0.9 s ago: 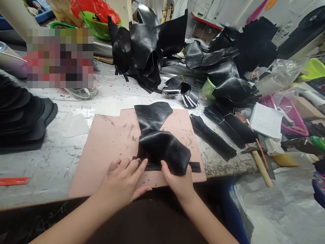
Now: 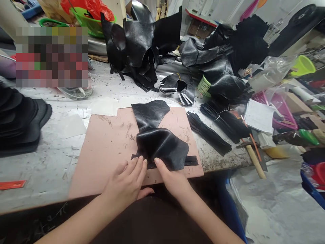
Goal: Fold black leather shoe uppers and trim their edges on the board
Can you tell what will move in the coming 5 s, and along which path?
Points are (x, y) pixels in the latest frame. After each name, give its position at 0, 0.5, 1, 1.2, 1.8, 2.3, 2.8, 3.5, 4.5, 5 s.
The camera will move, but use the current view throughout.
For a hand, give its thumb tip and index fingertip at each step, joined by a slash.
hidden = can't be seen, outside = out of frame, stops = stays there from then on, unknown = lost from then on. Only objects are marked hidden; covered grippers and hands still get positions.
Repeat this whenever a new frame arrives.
black leather shoe upper: (158, 136) (156, 136) (155, 135) (155, 135) (156, 134) (157, 134) (156, 135) (152, 150) (153, 146) (150, 145)
black zipper strip: (157, 162) (156, 165) (156, 164) (156, 164) (157, 163) (158, 163) (158, 165) (123, 177) (130, 175) (130, 173)
left hand: (152, 181)/(146, 163) (150, 181)/(147, 162) (152, 179)/(148, 161) (153, 181)/(150, 160) (156, 183)/(153, 163) (158, 187)/(155, 161) (154, 187)/(152, 175) (144, 170)/(141, 166) (155, 172)/(152, 170) (157, 173)/(154, 177)
right hand: (158, 158)/(157, 155) (162, 160)/(160, 157) (163, 163)/(162, 164) (162, 163)/(162, 165) (163, 161)/(162, 161) (163, 160)/(162, 156) (167, 160)/(167, 148) (160, 176)/(159, 163) (161, 172)/(160, 165) (163, 172)/(160, 176)

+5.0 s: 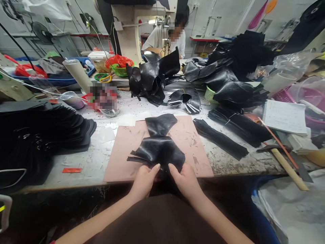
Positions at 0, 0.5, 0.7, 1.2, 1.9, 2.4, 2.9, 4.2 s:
black zipper strip: (145, 163) (147, 163) (147, 163) (148, 161) (149, 163) (149, 163) (151, 163) (152, 162)
left hand: (164, 164)/(163, 169) (167, 166)/(167, 170) (170, 169)/(167, 166) (168, 166)/(165, 165) (169, 166)/(168, 169) (169, 168)/(165, 164) (176, 171)/(171, 162) (176, 172)/(171, 167)
right hand: (169, 164)/(168, 169) (171, 165)/(169, 162) (172, 165)/(170, 162) (175, 167)/(176, 168) stops

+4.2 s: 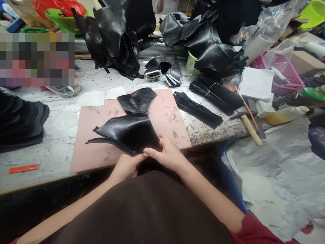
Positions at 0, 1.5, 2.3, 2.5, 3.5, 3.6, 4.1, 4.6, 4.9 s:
black leather shoe upper: (132, 125) (142, 125) (142, 120) stops
black zipper strip: (122, 147) (155, 147) (161, 138) (161, 140) (164, 137) stops
thin silver marking pen: hidden (163, 80) (201, 103) (184, 127) (177, 136) stops
left hand: (150, 152)/(146, 148) (142, 163)/(146, 171) (148, 151)/(148, 156) (154, 152)/(154, 154) (160, 151)/(159, 152) stops
right hand: (148, 148)/(151, 150) (163, 93)/(162, 93) (184, 96)/(175, 103) (176, 127)/(171, 129) (170, 135)/(168, 141) stops

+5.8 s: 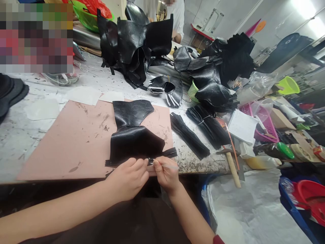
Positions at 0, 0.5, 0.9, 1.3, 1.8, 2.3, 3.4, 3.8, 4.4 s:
black leather shoe upper: (134, 134) (134, 134) (134, 134) (134, 134) (134, 134) (134, 134) (145, 143) (144, 146) (133, 129)
black zipper strip: (151, 160) (151, 160) (151, 160) (151, 160) (151, 160) (151, 160) (142, 174) (256, 177) (119, 96)
thin silver marking pen: (165, 165) (165, 165) (164, 164) (164, 164) (165, 164) (165, 164) (161, 178) (314, 164) hidden
left hand: (141, 175)/(142, 174) (141, 174)/(142, 174) (141, 175)/(142, 174) (141, 175)/(143, 173) (141, 176)/(142, 174) (142, 175)/(143, 174) (127, 184)/(134, 179) (107, 132)/(112, 134) (98, 109)/(102, 113)
right hand: (157, 161)/(153, 167) (157, 161)/(154, 168) (158, 162)/(154, 167) (157, 161)/(154, 168) (158, 161)/(154, 167) (160, 166)/(156, 172) (158, 171)/(153, 172) (266, 150)/(284, 148) (126, 109)/(121, 98)

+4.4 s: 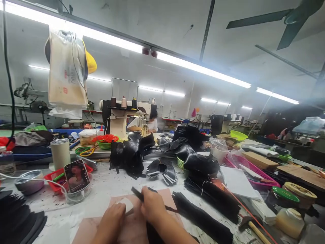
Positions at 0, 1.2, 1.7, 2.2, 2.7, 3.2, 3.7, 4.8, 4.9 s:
black leather shoe upper: (152, 229) hidden hidden outside outside outside outside outside outside
black zipper strip: (139, 195) hidden hidden (167, 194) (156, 223) outside outside (148, 240) (148, 243)

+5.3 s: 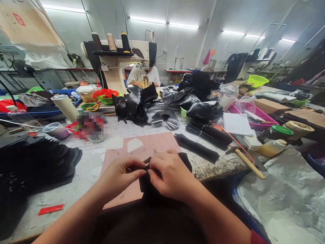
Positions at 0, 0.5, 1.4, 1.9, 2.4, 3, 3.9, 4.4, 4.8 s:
black leather shoe upper: (157, 190) (159, 190) (154, 188) (156, 186) (156, 186) (157, 187) (153, 187) (157, 186) (158, 183)
black zipper strip: (147, 163) (147, 167) (147, 161) (151, 165) (152, 164) (156, 158) (155, 162) (158, 159) (158, 159)
left hand: (147, 173)/(147, 170) (146, 174)/(146, 173) (138, 170)/(145, 172) (145, 172)/(144, 174) (150, 169)/(146, 173) (152, 170)/(146, 174) (151, 169)/(150, 170) (153, 168)/(155, 166) (156, 165)/(155, 166)
right hand: (152, 172)/(153, 175) (153, 169)/(155, 175) (150, 169)/(152, 172) (158, 165)/(160, 170) (157, 164)/(158, 169) (158, 167)/(158, 170) (161, 167)/(163, 171) (162, 165)/(163, 170) (162, 165)/(164, 167)

